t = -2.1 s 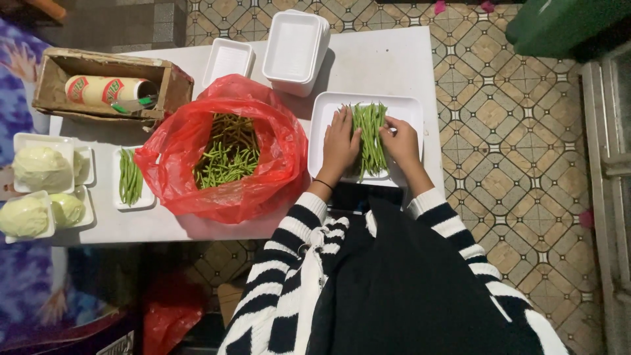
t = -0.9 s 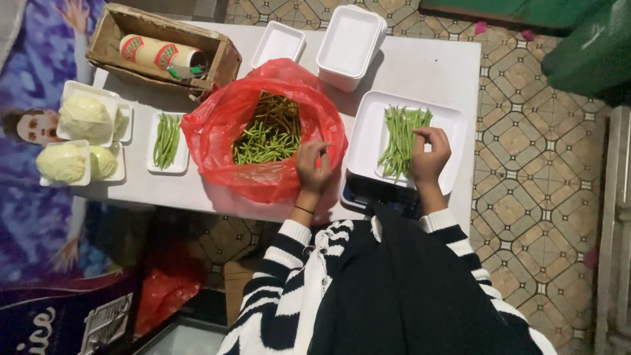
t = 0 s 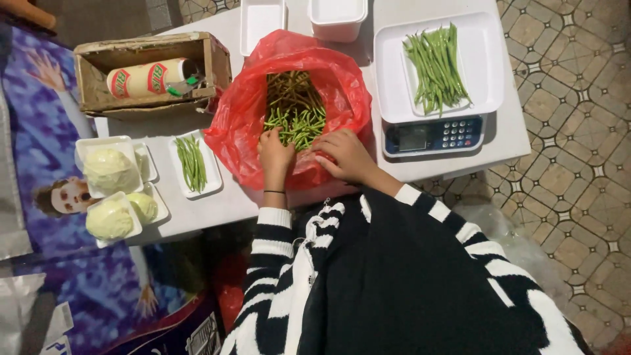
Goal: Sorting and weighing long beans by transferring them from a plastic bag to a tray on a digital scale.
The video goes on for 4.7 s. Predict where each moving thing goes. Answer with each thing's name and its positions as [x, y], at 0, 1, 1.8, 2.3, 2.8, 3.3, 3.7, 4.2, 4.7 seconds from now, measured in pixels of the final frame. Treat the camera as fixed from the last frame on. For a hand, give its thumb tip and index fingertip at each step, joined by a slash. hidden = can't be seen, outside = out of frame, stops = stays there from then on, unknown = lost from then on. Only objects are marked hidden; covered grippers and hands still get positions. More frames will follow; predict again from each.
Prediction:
red plastic bag of beans: [291, 110] [295, 112] [294, 106] [291, 105] [284, 100] [292, 106] [292, 105] [295, 97] [288, 103]
left hand: [293, 144]/[280, 129] [273, 149]/[273, 136] [255, 139]/[241, 125] [264, 110]/[263, 103] [240, 60]/[251, 63] [279, 166]/[282, 173] [271, 103]/[265, 78] [239, 62]/[233, 20] [243, 60]/[241, 40]
right hand: [314, 157]/[313, 149] [301, 114]/[299, 105] [308, 81]/[329, 78] [292, 86]/[312, 83] [277, 55]/[294, 57] [318, 151]/[325, 154] [304, 104]/[306, 76] [316, 50]/[315, 35] [317, 52]/[312, 44]

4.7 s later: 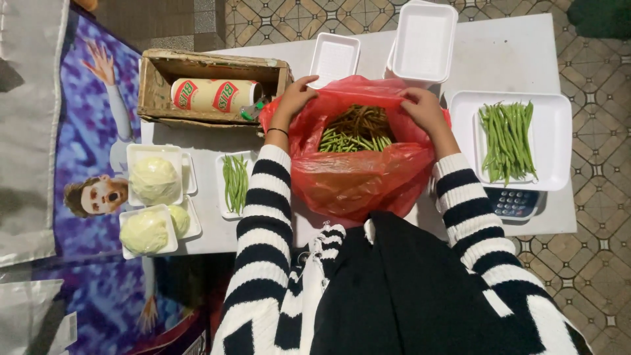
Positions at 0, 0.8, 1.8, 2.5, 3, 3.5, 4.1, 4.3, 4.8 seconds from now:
handful of green beans: hidden hidden hidden [326, 158] [339, 150] [304, 170] [289, 180] [291, 178] [339, 149]
left hand: [320, 96]/[321, 77] [327, 193]/[320, 191] [307, 169]/[308, 124] [324, 176]/[321, 158] [334, 158]/[316, 150] [304, 169]/[311, 160] [291, 179]/[305, 169] [295, 178]/[309, 167] [347, 158]/[357, 148]
right hand: [398, 104]/[394, 94] [383, 199]/[387, 197] [370, 142]/[369, 117] [330, 162]/[333, 159] [357, 164]/[356, 157] [337, 172]/[335, 174] [325, 162]/[326, 158] [342, 154]/[343, 147] [357, 168]/[358, 158]

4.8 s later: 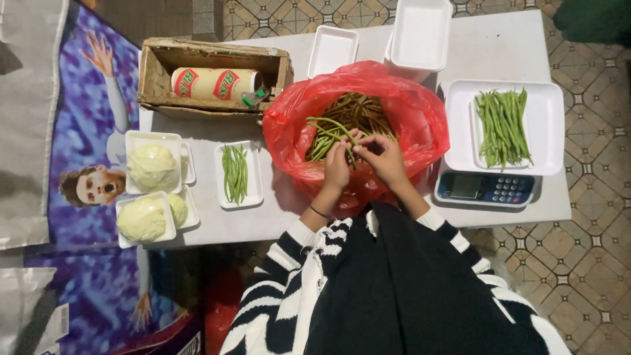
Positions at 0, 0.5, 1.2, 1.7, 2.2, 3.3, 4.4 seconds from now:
handful of green beans: [337, 130] [318, 142] [259, 172] [272, 162] [331, 136] [280, 160] [373, 148]
left hand: [346, 140]/[355, 131] [324, 141]/[336, 134] [259, 168]/[268, 162] [275, 161]/[285, 154] [341, 136]/[349, 133] [286, 156]/[290, 146] [380, 145]/[380, 148]
right hand: [355, 148]/[356, 138] [333, 165]/[335, 152] [332, 140]/[330, 137] [356, 123]/[356, 119] [346, 146]/[345, 141] [347, 133]/[345, 133] [386, 152]/[387, 142]

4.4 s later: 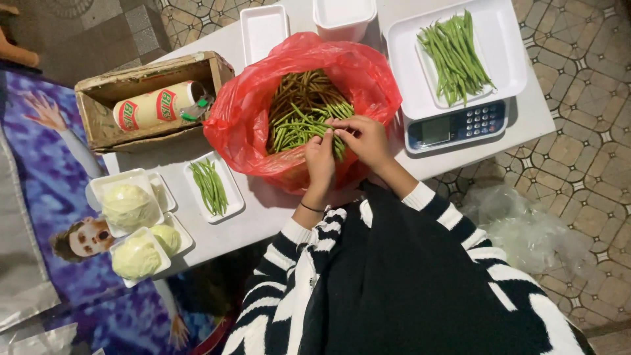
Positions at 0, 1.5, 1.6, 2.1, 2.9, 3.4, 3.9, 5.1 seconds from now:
handful of green beans: [322, 130] [457, 49] [458, 50] [455, 56] [455, 58] [458, 58] [458, 58] hidden
left hand: [330, 123]/[333, 126] [461, 49]/[445, 47] [462, 49]/[449, 49] [448, 60]/[438, 61] [458, 64]/[444, 51] [458, 58]/[437, 46] [455, 60]/[437, 45] [477, 71]/[477, 42]
right hand: [334, 131]/[331, 122] [473, 56]/[474, 37] [474, 59]/[472, 39] [474, 59]/[475, 37] [486, 52]/[484, 40] [480, 51]/[481, 34] [472, 57]/[475, 36] [494, 62]/[489, 48]

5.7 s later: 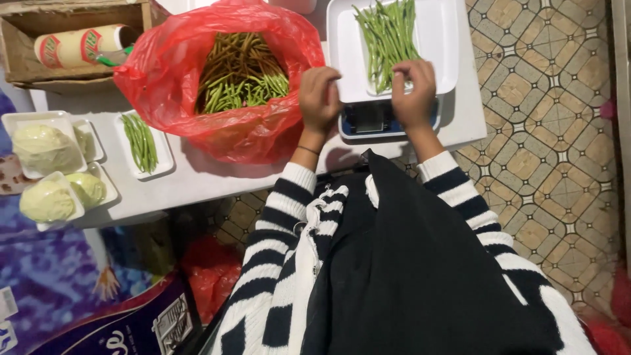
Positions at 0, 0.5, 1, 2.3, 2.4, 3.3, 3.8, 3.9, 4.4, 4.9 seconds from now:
handful of green beans: hidden hidden hidden [214, 117] [210, 116] [193, 118] [210, 125] [204, 123] [196, 126] [210, 118]
left hand: [330, 81]/[339, 77] [250, 120]/[243, 105] [258, 144]/[254, 130] [228, 127]/[233, 124] [217, 123]/[224, 126] [201, 117]/[201, 113] [213, 119]/[217, 113] [206, 119]/[210, 113] [200, 123]/[204, 116] [210, 113]/[214, 107]
right hand: [401, 72]/[392, 71] [283, 135]/[284, 126] [265, 114]/[267, 105] [214, 117]/[208, 108] [211, 113]/[202, 104] [241, 108]/[237, 99] [223, 121]/[222, 116] [236, 97]/[236, 91] [264, 65]/[269, 64] [226, 85]/[227, 78]

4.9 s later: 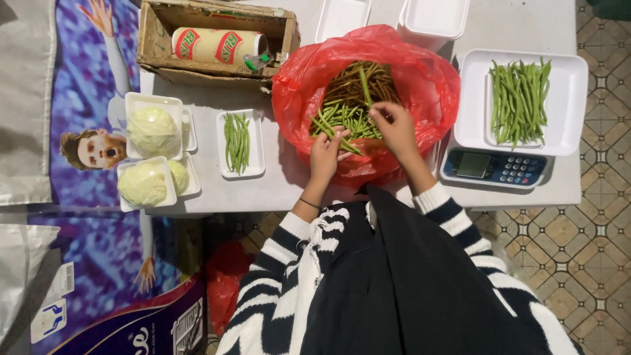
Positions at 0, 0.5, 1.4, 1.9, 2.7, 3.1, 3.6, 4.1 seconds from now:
handful of green beans: [335, 137] [336, 136] [338, 138] [343, 137] [334, 139] [360, 128] [435, 110] [531, 92]
left hand: [340, 132]/[341, 127] [338, 129]/[338, 126] [341, 128]/[341, 127] [351, 129]/[348, 128] [335, 130]/[340, 126] [364, 127]/[364, 128] [442, 116]/[438, 119] [536, 93]/[518, 89]
right hand: [370, 111]/[371, 105] [380, 113]/[378, 106] [384, 110]/[387, 107] [377, 111]/[377, 104] [370, 77]/[371, 69] [376, 127]/[371, 119] [448, 132]/[452, 116] [540, 103]/[544, 90]

